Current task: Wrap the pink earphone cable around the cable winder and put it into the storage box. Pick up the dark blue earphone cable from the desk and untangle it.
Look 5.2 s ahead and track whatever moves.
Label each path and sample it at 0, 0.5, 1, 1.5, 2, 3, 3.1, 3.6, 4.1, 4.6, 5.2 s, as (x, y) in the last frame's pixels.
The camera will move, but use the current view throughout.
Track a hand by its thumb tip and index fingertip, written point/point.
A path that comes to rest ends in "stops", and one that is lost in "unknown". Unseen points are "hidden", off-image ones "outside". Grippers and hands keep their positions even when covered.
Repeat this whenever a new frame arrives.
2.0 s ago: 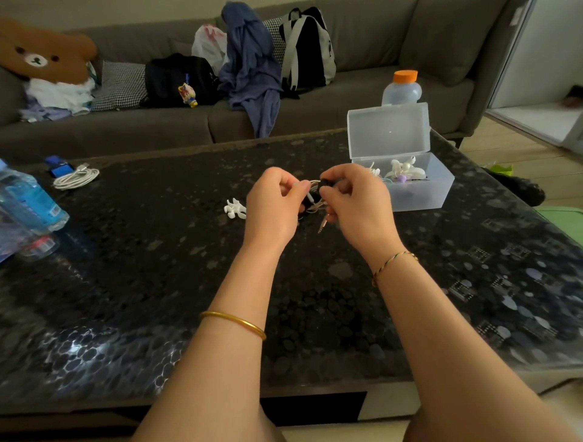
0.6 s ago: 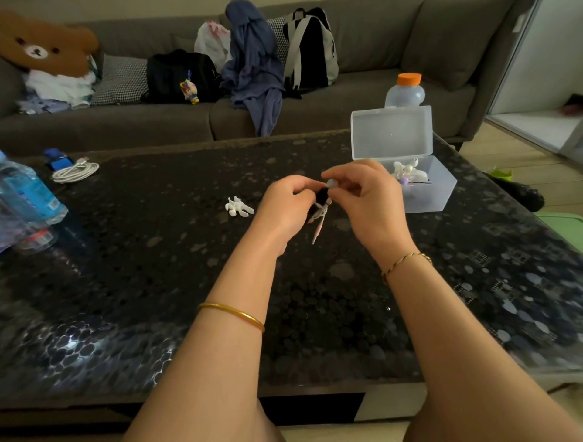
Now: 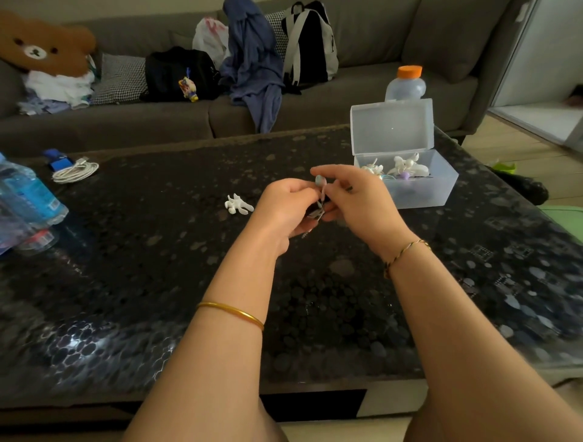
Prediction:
pink earphones on black cable winder: (320, 197) (320, 192) (320, 208) (319, 201) (330, 196) (431, 153) (431, 161) (430, 168) stops
dark blue earphone cable: hidden hidden hidden hidden hidden (273, 219) (273, 219) (273, 219) (273, 219) (316, 210) (340, 212)
left hand: (318, 189)/(329, 187) (317, 183)/(321, 173) (321, 183)/(319, 187) (314, 184)/(327, 182) (317, 186)/(324, 179) (420, 155)/(423, 158) (422, 164)/(417, 166) (418, 165)/(405, 164) (318, 178)/(312, 161) (312, 200)/(312, 203) (334, 189)/(339, 196)
right hand: (328, 181)/(313, 166) (320, 178)/(325, 165) (322, 193)/(326, 187) (326, 184)/(323, 179) (341, 179)/(333, 163) (431, 148)/(434, 154) (429, 154)/(435, 160) (438, 161)/(435, 162) (378, 168)/(365, 163) (330, 198)/(324, 184) (357, 189)/(353, 194)

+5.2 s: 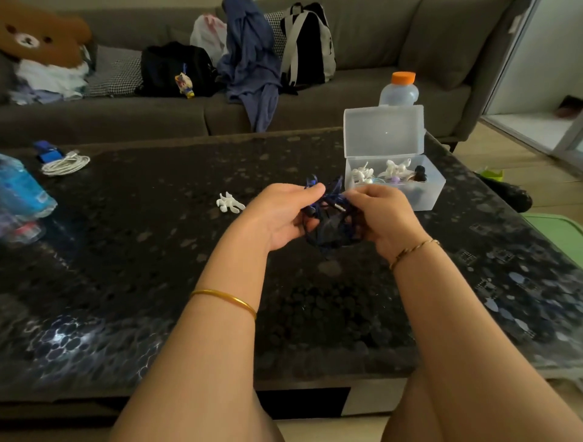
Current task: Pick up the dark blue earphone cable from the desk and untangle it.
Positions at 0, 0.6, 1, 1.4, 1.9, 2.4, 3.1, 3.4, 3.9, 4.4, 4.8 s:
dark blue earphone cable: (330, 213) (315, 235) (318, 234) (314, 239) (301, 236) (315, 253) (336, 262) (304, 227) (294, 231) (280, 229) (319, 248)
left hand: (323, 191)/(327, 198) (309, 192)/(306, 199) (303, 189)/(312, 187) (306, 187)/(314, 184) (293, 186)/(300, 185) (306, 206)/(313, 185) (327, 186)/(333, 161) (293, 191)/(305, 183) (304, 178)/(310, 184) (286, 197)/(289, 195) (316, 200)/(318, 203)
right hand: (345, 191)/(341, 196) (344, 191)/(329, 196) (339, 182)/(329, 201) (321, 190)/(317, 194) (403, 178)/(386, 186) (372, 208)/(395, 205) (339, 188)/(327, 206) (435, 159)/(413, 172) (381, 182)/(384, 201) (428, 175)/(417, 177) (315, 188)/(310, 218)

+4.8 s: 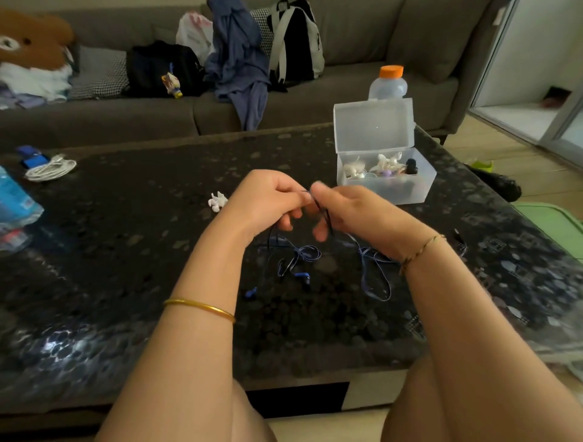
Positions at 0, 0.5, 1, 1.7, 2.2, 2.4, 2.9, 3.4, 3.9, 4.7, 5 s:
dark blue earphone cable: (314, 244) (306, 230) (310, 238) (299, 229) (311, 224) (319, 228) (324, 240) (340, 250) (338, 249) (304, 229) (307, 243)
left hand: (309, 196)/(311, 199) (291, 210)/(299, 212) (299, 197)/(305, 199) (268, 176)/(287, 185) (267, 205)/(279, 213) (243, 197)/(260, 197) (257, 192)/(269, 185) (255, 213)/(251, 222) (323, 212)/(326, 218) (275, 195)/(282, 202) (298, 196)/(304, 204)
right hand: (307, 184)/(303, 214) (365, 205)/(378, 210) (311, 201)/(310, 208) (322, 193)/(316, 192) (340, 185)/(332, 190) (345, 194)/(340, 197) (336, 185)/(332, 187) (331, 191)/(328, 193) (332, 184)/(322, 188) (355, 208)/(357, 204) (297, 181)/(299, 204)

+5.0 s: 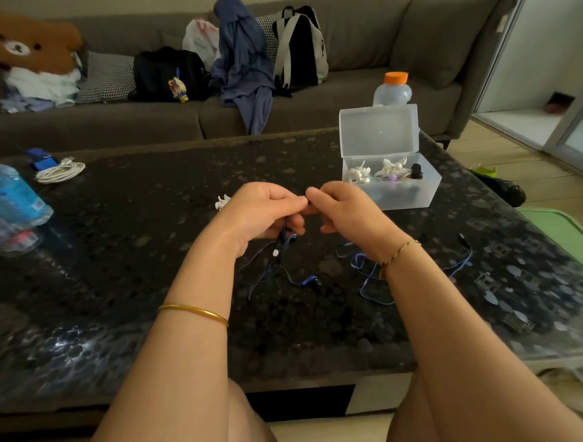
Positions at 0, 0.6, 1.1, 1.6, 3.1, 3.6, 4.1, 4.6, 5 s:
dark blue earphone cable: (314, 246) (343, 251) (337, 257) (365, 262) (364, 262) (351, 258) (351, 259) (349, 258) (344, 256)
left hand: (306, 200)/(312, 208) (271, 207)/(275, 196) (228, 204)/(226, 185) (316, 228)/(315, 233) (339, 214)/(351, 200) (322, 201)/(338, 210) (314, 168)/(332, 162) (315, 182)/(327, 182) (324, 196)/(347, 213)
right hand: (305, 185)/(307, 208) (355, 168)/(353, 183) (318, 236)/(321, 226) (362, 198)/(362, 203) (364, 203)/(371, 194) (342, 199)/(331, 190) (325, 193)/(316, 207) (322, 192)/(315, 207) (341, 176)/(334, 186)

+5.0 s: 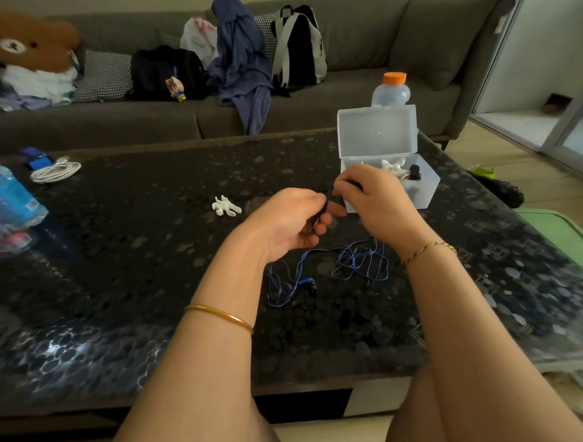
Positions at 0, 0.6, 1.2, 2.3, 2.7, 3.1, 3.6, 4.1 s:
dark blue earphone cable: (342, 258) (334, 254) (338, 253) (322, 242) (326, 258) (307, 198) (312, 198) (309, 189)
left hand: (322, 198)/(344, 215) (300, 172)/(311, 160) (319, 179)/(346, 186) (297, 171)/(319, 164) (318, 181)/(330, 202) (292, 169)/(320, 167) (306, 191)/(317, 203) (297, 163)/(321, 170)
right hand: (338, 177)/(332, 187) (316, 215)/(308, 233) (339, 182)/(338, 201) (320, 204)/(316, 223) (331, 186)/(329, 201) (328, 199)/(322, 213) (323, 199)/(323, 216) (340, 192)/(334, 204)

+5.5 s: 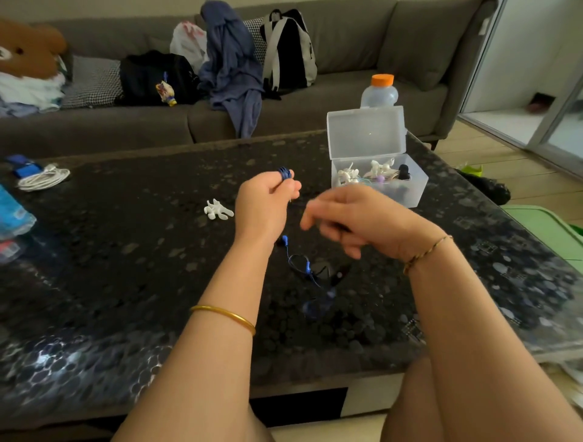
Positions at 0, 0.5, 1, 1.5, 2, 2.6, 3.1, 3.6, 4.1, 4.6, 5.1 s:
dark blue earphone cable: (287, 178) (303, 190) (288, 187) (301, 193) (308, 203) (296, 188) (267, 174) (301, 198) (313, 192) (307, 196) (310, 207)
left hand: (290, 180)/(299, 174) (291, 167)/(318, 174) (278, 164)/(292, 160) (297, 186)/(303, 201) (314, 181)/(326, 199) (288, 168)/(300, 167) (278, 186)/(280, 163) (311, 199)/(312, 206) (304, 178)/(330, 182) (303, 194)/(318, 198) (315, 187)/(328, 212)
right hand: (305, 205)/(302, 229) (326, 190)/(321, 209) (304, 226)/(300, 234) (318, 224)/(307, 225) (334, 184)/(327, 189) (313, 220)/(305, 227) (307, 222)/(306, 235) (347, 160)/(344, 182) (336, 181)/(335, 206) (318, 213)/(315, 230) (334, 179)/(330, 181)

